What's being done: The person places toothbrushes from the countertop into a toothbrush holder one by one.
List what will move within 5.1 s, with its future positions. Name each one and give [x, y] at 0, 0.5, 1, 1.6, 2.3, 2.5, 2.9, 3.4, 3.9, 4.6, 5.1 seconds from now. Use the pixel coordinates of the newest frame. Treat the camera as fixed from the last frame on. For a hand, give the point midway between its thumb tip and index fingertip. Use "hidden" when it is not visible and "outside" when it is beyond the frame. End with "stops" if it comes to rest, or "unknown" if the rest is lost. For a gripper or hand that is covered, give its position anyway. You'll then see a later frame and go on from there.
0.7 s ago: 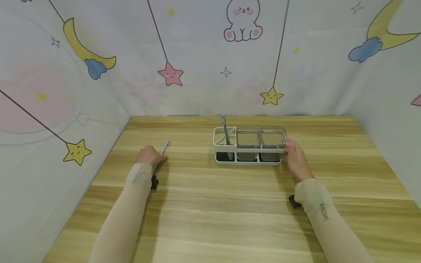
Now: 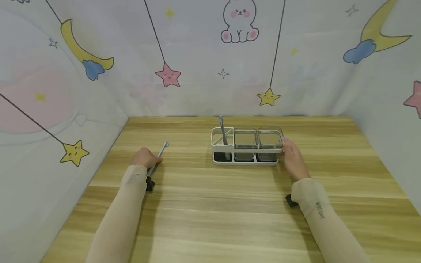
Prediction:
light blue toothbrush: [157, 159] [159, 155] [160, 148] [167, 145] [176, 140] [178, 138] [190, 130] [198, 128] [204, 128] [211, 121] [214, 121]
left hand: [157, 161] [157, 156] [160, 147] [166, 139] [173, 132] [174, 129] [185, 121] [194, 119] [201, 119] [204, 114] [207, 115]

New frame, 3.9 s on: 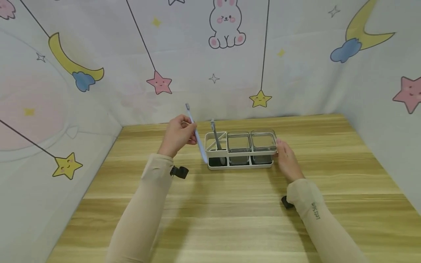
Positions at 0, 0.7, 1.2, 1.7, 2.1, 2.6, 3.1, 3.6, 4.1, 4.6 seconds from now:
light blue toothbrush: [197, 134] [203, 127] [206, 127] [209, 129] [212, 132] [217, 137] [219, 142] [220, 145] stops
left hand: [193, 124] [196, 120] [199, 121] [203, 123] [208, 127] [214, 130] [218, 135] [219, 138] stops

